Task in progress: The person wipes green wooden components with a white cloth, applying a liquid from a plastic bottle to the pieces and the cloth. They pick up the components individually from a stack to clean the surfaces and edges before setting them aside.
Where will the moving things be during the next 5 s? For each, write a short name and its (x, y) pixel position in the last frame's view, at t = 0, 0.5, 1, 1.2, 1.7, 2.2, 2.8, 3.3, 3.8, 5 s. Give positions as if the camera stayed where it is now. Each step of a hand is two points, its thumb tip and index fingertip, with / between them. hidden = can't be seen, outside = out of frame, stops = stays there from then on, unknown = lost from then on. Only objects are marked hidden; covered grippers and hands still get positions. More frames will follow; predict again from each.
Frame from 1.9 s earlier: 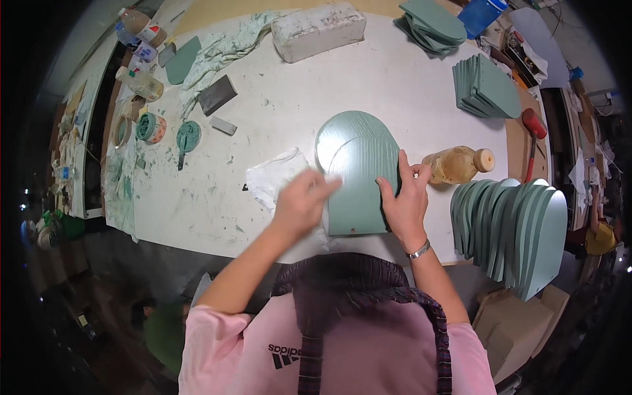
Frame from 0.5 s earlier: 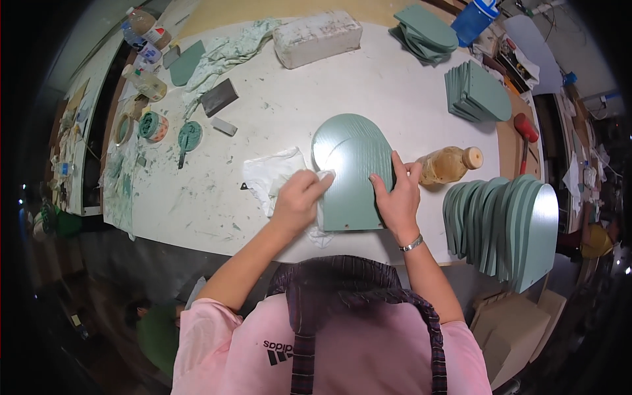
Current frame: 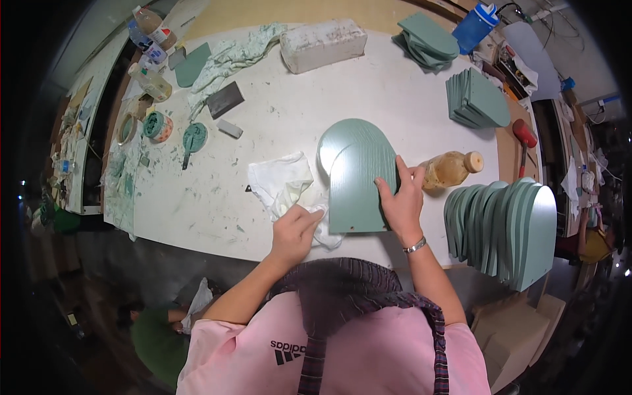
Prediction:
green arched wooden panel: (361, 186) (366, 174) (361, 174) stops
white wiping cloth: (286, 188) (298, 207) (298, 207) (302, 207) (302, 207) (301, 207) (310, 202) (310, 202) (310, 202) (324, 199)
thin metal blade: (248, 188) (248, 188) hidden hidden hidden hidden (351, 188) (358, 195) (352, 187) (257, 145)
left hand: (317, 224)/(326, 216) (236, 171)/(236, 166) (255, 192)/(254, 178) (259, 188)/(262, 175) (259, 189)/(261, 174) (242, 199)/(246, 186) (330, 200)/(338, 193) (333, 204)/(341, 200) (321, 187)/(334, 182) (334, 142)/(330, 142)
right hand: (380, 182)/(400, 159) (386, 159)/(394, 136) (381, 157)/(387, 134) (381, 156)/(387, 134) (380, 156)/(387, 134) (380, 156)/(387, 134) (377, 156)/(386, 134) (377, 156)/(384, 134) (376, 157)/(384, 136) (360, 162)/(383, 132)

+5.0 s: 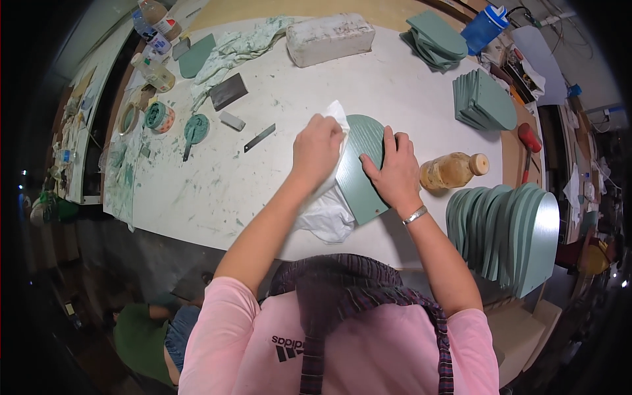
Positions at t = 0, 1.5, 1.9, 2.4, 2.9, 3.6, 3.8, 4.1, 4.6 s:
green arched wooden panel: (363, 172) (374, 229) (368, 218) (368, 223) (361, 228) (349, 234) stops
white wiping cloth: (328, 197) (311, 267) (317, 257) (315, 256) (305, 254) (302, 259) (303, 262) (299, 260) (289, 257)
left hand: (340, 139)/(336, 139) (344, 199)/(354, 201) (337, 202)/(346, 201) (330, 196)/(341, 202) (342, 189)/(340, 194) (329, 196)/(333, 200) (329, 194)/(333, 204) (321, 194)/(325, 204) (323, 188)/(313, 203)
right hand: (366, 160)/(390, 131) (420, 212)/(422, 209) (421, 212)/(403, 213) (404, 217)/(396, 219) (395, 223)/(391, 226) (380, 225)/(379, 230) stops

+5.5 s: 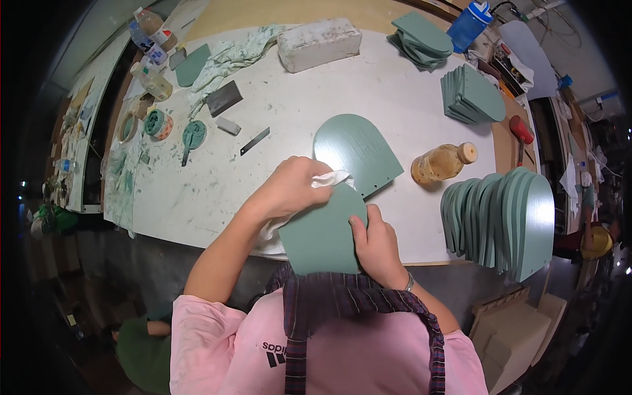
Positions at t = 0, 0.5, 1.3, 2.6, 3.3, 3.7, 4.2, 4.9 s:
green arched wooden panel: (324, 230) (323, 232) (398, 209) (360, 223) (375, 231) (381, 233) (382, 228) (375, 211)
white wiping cloth: (286, 215) (289, 216) (296, 191) (399, 205) (296, 216) (301, 232) stops
left hand: (330, 193)/(329, 180) (329, 196)/(329, 188) (283, 147)/(293, 136) (418, 234)/(430, 219) (322, 171)/(330, 170) (350, 182)/(353, 188) (344, 191)/(348, 186) (329, 199)/(334, 196)
right hand: (353, 218)/(362, 216) (351, 221)/(363, 219) (383, 199)/(363, 203) (339, 251)/(341, 270) (355, 235)/(306, 241) (367, 229)/(316, 237) (364, 225)/(319, 231) (408, 207)/(394, 197)

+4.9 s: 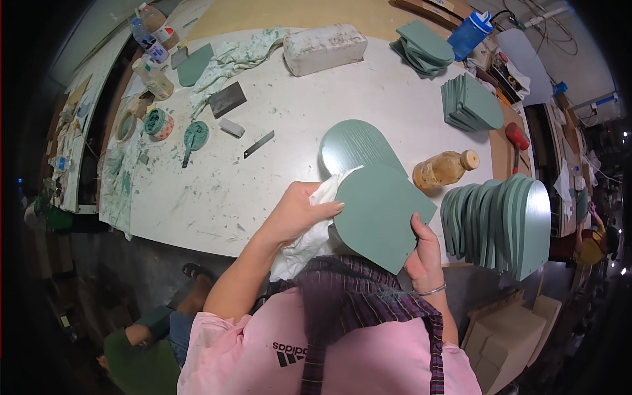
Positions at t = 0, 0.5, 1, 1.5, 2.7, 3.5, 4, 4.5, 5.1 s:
green arched wooden panel: (382, 216) (383, 217) (384, 278) (538, 241) (538, 232) stops
green arched wooden panel: (357, 148) (357, 148) (357, 148) (357, 148) (363, 165) (372, 162) (360, 183) (373, 201) (383, 201)
white wiping cloth: (306, 235) (310, 212) (367, 249) (346, 212) (322, 196) (339, 197) (368, 199) (326, 189) (313, 205)
left hand: (340, 204)/(344, 201) (316, 197)/(325, 190) (357, 254)/(371, 239) (348, 190)/(348, 182) (317, 167)/(323, 143) (334, 185)/(349, 161) (350, 201)/(359, 179) (320, 187)/(337, 170) (310, 169)/(321, 171)
right hand: (413, 213)/(399, 203) (428, 220)/(419, 205) (423, 265)/(397, 237) (575, 225)/(568, 232) (384, 169)/(402, 141) (386, 166)/(399, 152) (384, 186)/(384, 179) (402, 205)/(402, 200) (415, 206)/(413, 205)

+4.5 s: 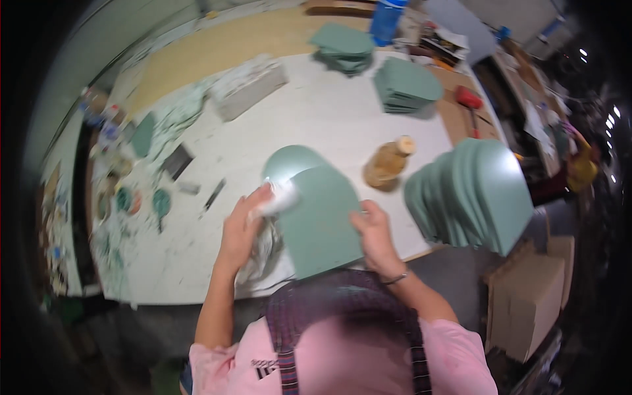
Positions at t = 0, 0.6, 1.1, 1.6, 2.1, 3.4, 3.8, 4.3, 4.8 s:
green arched wooden panel: (319, 219) (323, 218) (316, 196) (296, 192) stops
white wiping cloth: (267, 225) (259, 243) (261, 252) (278, 259) stops
thin metal blade: (214, 194) (214, 194) (214, 194) (214, 194) (217, 195) (270, 207) (264, 208) (266, 212) (276, 219)
left hand: (263, 225)/(273, 205) (249, 211)/(260, 209) (288, 251)/(287, 246) (268, 197)/(263, 193) (221, 198)/(216, 196) (275, 211)/(271, 212) (267, 213)/(269, 211) (264, 217)/(267, 217) (273, 223)/(273, 223)
right hand: (349, 214)/(347, 208) (358, 212)/(357, 211) (342, 185)/(346, 184) (312, 174)/(321, 156) (305, 172)/(317, 151) (304, 166)/(318, 155) stops

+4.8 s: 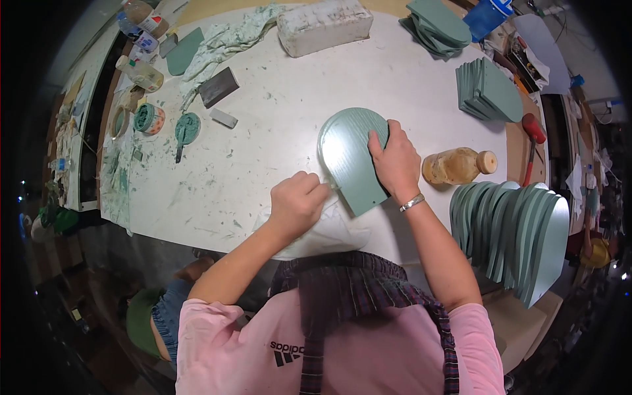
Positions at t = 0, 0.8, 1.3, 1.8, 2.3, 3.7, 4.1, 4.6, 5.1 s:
green arched wooden panel: (355, 161) (356, 162) (357, 162) (360, 163) (362, 161) (402, 174) (402, 174) (402, 174) (396, 177)
white wiping cloth: (321, 233) (321, 233) (321, 233) (321, 233) (313, 221) (351, 194) (348, 190) (330, 185) (331, 181)
thin metal blade: (332, 187) (341, 202) (348, 206) (301, 181) (262, 160) stops
plastic bottle of amber liquid: (457, 166) (457, 166) (457, 166) (457, 166) (457, 166) (439, 195) (436, 188) (456, 164) (459, 162)
left hand: (321, 187)/(321, 188) (336, 209)/(335, 210) (343, 205)/(341, 199) (328, 199)/(329, 194) (328, 226)/(326, 216) (351, 193)/(367, 178) (339, 190)/(357, 177) (330, 216)/(330, 213) (331, 216)/(336, 210)
right hand: (374, 136)/(391, 130) (373, 135)/(390, 130) (372, 134)/(389, 132) (373, 135)/(389, 131) (376, 131)/(393, 123) (434, 195)/(435, 169) (432, 189)/(433, 162) (441, 162)/(468, 151) (387, 147)/(406, 132)

